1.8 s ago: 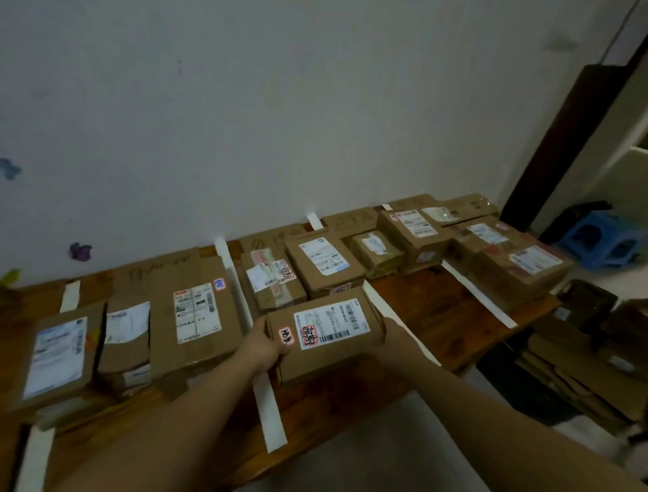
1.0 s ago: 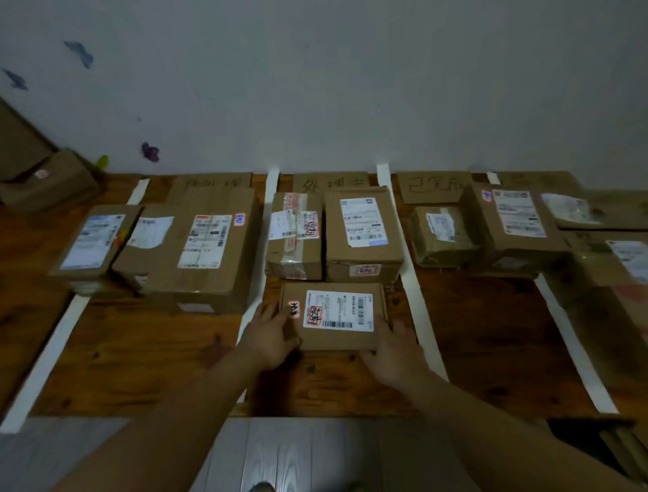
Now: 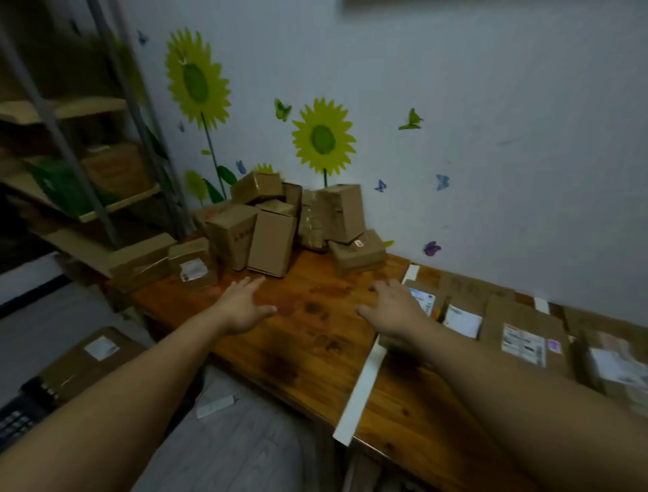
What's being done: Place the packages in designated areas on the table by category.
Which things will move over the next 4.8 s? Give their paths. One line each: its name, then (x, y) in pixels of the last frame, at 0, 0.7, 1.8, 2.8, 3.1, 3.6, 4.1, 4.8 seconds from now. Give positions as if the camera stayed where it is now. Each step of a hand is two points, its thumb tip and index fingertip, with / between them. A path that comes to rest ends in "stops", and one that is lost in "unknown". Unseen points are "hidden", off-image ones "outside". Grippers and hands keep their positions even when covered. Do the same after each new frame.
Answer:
small taped parcel with torn white label: (192, 264) (189, 258) (243, 226) (413, 347) (425, 357) (484, 376) outside outside
left hand: (278, 304)/(261, 272) (187, 253)/(176, 234) (220, 222)/(223, 207) (397, 351)/(403, 313) (417, 358)/(415, 339) (465, 379)/(457, 331) outside outside
right hand: (353, 303)/(369, 285) (237, 245)/(250, 234) (240, 217)/(249, 214) (407, 352)/(440, 341) (413, 370)/(461, 340) (488, 389)/(533, 374) outside outside

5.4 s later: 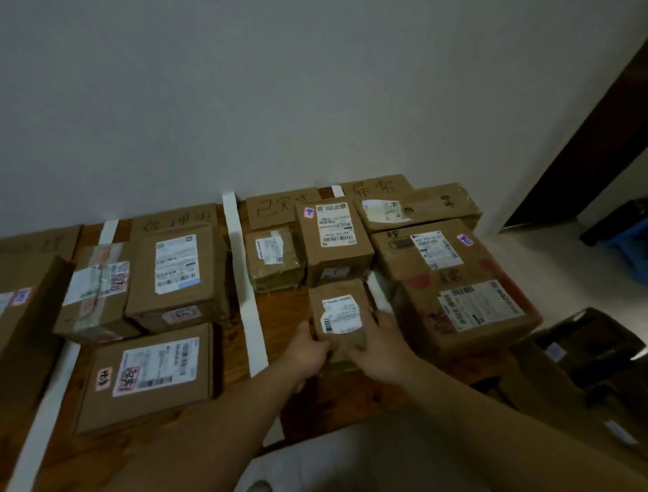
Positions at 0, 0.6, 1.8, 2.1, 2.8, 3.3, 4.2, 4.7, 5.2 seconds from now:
small taped parcel with torn white label: (341, 318) (364, 299) stops
left hand: (334, 337)/(319, 313) (246, 299)/(228, 280) unknown
right hand: (340, 342)/(355, 300) (289, 303)/(290, 283) outside outside outside outside unknown

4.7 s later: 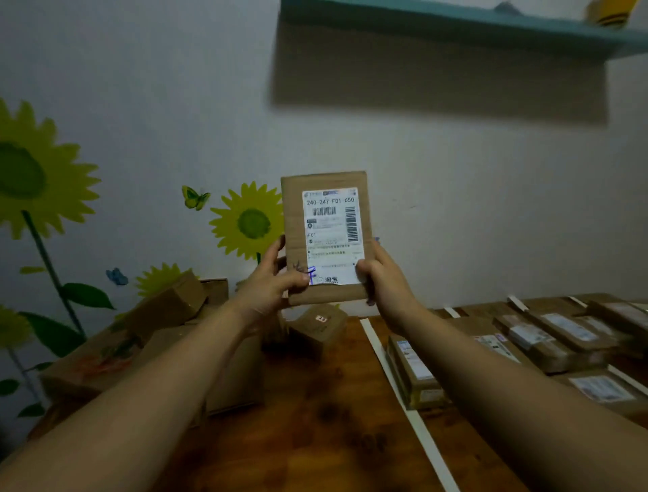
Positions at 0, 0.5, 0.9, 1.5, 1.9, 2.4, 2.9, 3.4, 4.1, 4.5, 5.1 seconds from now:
cardboard box with purple-marked label: (327, 237) (448, 234) (551, 295) (645, 327) outside outside outside outside stops
left hand: (310, 281)/(298, 235) (448, 267)/(437, 236) (551, 294)/(535, 288) outside/(619, 313) outside outside outside outside/(645, 336) (561, 382)/(508, 352) (430, 368)/(385, 345) (248, 358)/(213, 340)
right hand: (354, 270)/(345, 241) (493, 271)/(490, 241) (608, 311)/(593, 312) outside outside outside outside outside (577, 343)/(539, 326) (447, 329)/(420, 310) (289, 333)/(285, 319)

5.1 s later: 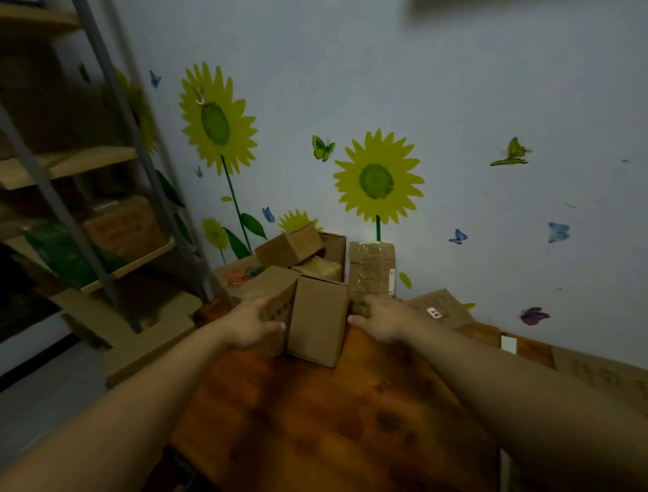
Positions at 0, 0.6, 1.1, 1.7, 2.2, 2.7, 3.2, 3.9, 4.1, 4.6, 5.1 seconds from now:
flat mailer box with blue handwriting: (318, 321) (312, 315) (315, 294) (283, 273) (285, 269) (500, 426) hidden outside hidden hidden outside
left hand: (286, 322)/(271, 291) (303, 278)/(301, 265) (300, 252)/(304, 265) (257, 287)/(261, 267) (248, 305)/(264, 260) (387, 451)/(405, 359) outside outside outside outside outside
right hand: (345, 314)/(357, 297) (324, 295)/(344, 276) (333, 276)/(336, 266) (294, 293)/(312, 280) (317, 294)/(353, 250) outside/(647, 471) unknown

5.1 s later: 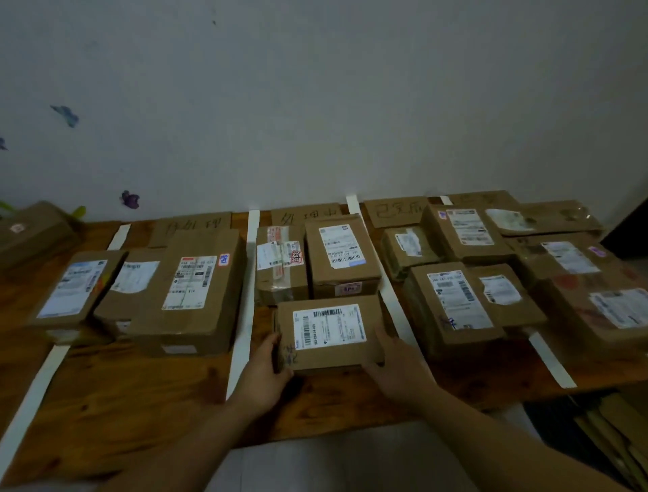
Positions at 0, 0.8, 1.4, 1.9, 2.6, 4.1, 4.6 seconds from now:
flat mailer box with blue handwriting: (330, 333) (314, 328) stops
left hand: (293, 368)/(281, 330) (49, 326)/(31, 292) outside outside outside outside outside
right hand: (362, 357)/(374, 321) (165, 282)/(186, 256) outside outside outside outside outside

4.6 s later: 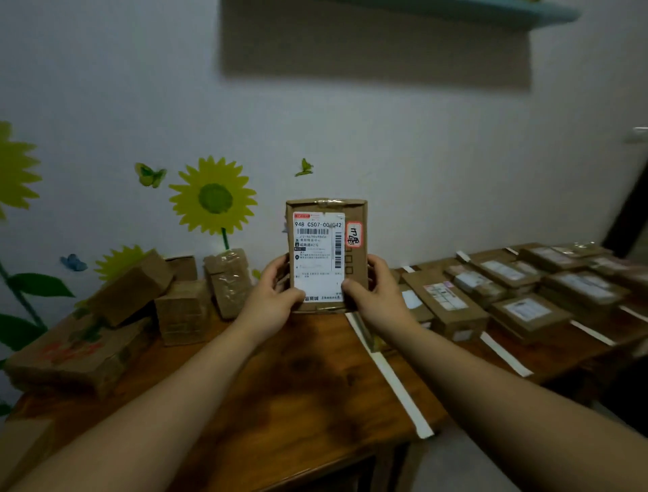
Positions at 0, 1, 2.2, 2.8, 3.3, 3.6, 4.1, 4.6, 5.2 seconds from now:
deep cardboard box with red-bordered sticker: (327, 256) (615, 263) outside (646, 249) (640, 248) (643, 247) (647, 252) hidden hidden
left hand: (301, 297)/(295, 256) (589, 279)/(576, 256) outside/(630, 247) (639, 250)/(624, 250) (629, 252)/(609, 243) (630, 251)/(610, 240) (591, 237)/(567, 230) (506, 254)/(476, 246) (340, 282)/(306, 277)
right hand: (343, 278)/(356, 253) (634, 281)/(643, 264) outside outside/(641, 237) (640, 255)/(626, 243) (639, 252)/(621, 242) (610, 229)/(587, 224) (526, 240)/(500, 236) (360, 257)/(345, 256)

